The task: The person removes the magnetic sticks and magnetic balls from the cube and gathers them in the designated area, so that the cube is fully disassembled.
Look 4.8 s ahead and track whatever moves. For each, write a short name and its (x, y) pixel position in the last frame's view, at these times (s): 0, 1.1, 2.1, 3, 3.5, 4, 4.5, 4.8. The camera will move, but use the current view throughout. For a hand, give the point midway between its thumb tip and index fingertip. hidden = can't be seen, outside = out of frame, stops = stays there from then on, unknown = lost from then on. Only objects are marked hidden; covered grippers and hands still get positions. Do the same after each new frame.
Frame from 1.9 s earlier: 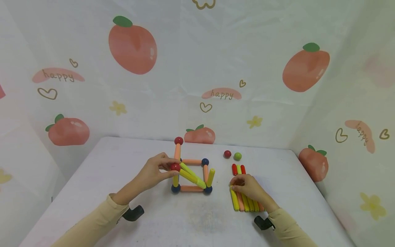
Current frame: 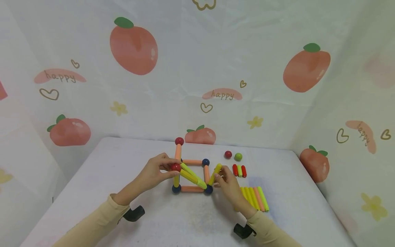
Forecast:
long yellow magnetic stick: (215, 174) (227, 187) (231, 198) (231, 207) stops
red magnetic ball: (176, 167) (176, 167) (176, 167) (176, 167) (175, 167) (180, 170) (192, 174) (199, 176)
long peach magnetic stick: (178, 153) (178, 153) (178, 153) (178, 153) (178, 154) (177, 155) (182, 162) (184, 167)
left hand: (177, 170) (177, 170) (178, 170) (178, 170) (176, 140) (175, 142) (173, 152) (171, 160)
right hand: (213, 173) (225, 179) (226, 188) (222, 183) (176, 168) (176, 171) (187, 176) (194, 178)

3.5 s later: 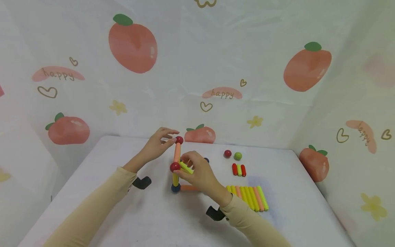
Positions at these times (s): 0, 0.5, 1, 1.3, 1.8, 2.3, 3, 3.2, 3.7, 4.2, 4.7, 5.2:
magnetic stick and ball cube frame: (186, 172) (186, 171) (187, 175) (188, 175) (189, 180) stops
red magnetic ball: (175, 167) (179, 169) (192, 173) (198, 175) (205, 178) (209, 177) (211, 175) (211, 174) (211, 174) (208, 176) stops
long peach magnetic stick: (177, 153) (176, 155) (181, 161) (184, 166) (187, 175) (188, 174) stops
left hand: (175, 139) (174, 141) (172, 151) (170, 159) (171, 174) (172, 174) (173, 174) stops
right hand: (176, 168) (176, 170) (186, 175) (193, 178) (199, 180) (200, 178) (201, 175) (202, 174) (201, 175) stops

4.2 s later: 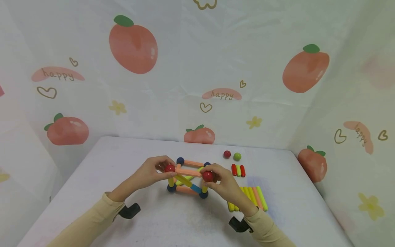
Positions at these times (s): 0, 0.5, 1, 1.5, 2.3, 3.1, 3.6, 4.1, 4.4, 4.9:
red magnetic ball: (208, 176) (208, 176) (207, 176) (208, 175) (208, 176) (208, 176) (211, 176) (211, 174) (214, 170) (235, 149)
right hand: (200, 179) (200, 179) (201, 178) (200, 178) (201, 178) (198, 179) (201, 179) (203, 174) (209, 167) (232, 148)

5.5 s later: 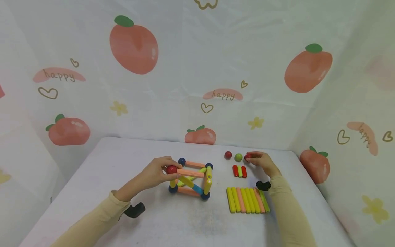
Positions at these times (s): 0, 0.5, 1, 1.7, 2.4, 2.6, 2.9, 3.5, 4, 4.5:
long peach magnetic stick: (191, 173) (190, 173) (191, 173) (190, 172) (189, 170) (190, 170) (201, 162) (227, 184) (225, 195) (226, 199)
right hand: (246, 157) (245, 158) (239, 144) (186, 173) (184, 173) (185, 171) (196, 160) (224, 177) (223, 187) (222, 192)

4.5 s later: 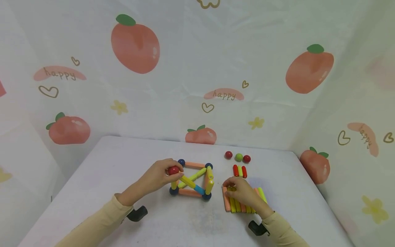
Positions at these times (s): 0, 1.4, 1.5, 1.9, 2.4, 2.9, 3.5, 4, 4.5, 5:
long yellow magnetic stick: (210, 174) (212, 165) (214, 163) (219, 164) (222, 186) (221, 193) (221, 196) stops
right hand: (222, 191) (208, 168) (210, 164) (216, 162) (218, 179) (217, 186) (216, 187) (207, 171) stops

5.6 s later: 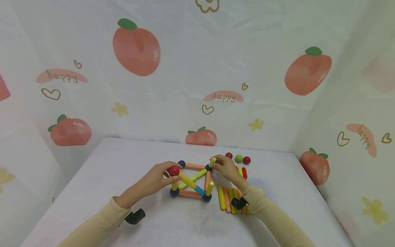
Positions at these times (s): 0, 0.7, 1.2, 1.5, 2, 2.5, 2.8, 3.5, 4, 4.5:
short lime green magnetic stick: (212, 162) (213, 162) (217, 159) (226, 159) (243, 164) (249, 169) (249, 172) stops
right hand: (209, 163) (210, 162) (215, 161) (224, 158) (241, 161) (247, 167) (247, 169) (246, 171) (245, 165) (206, 189)

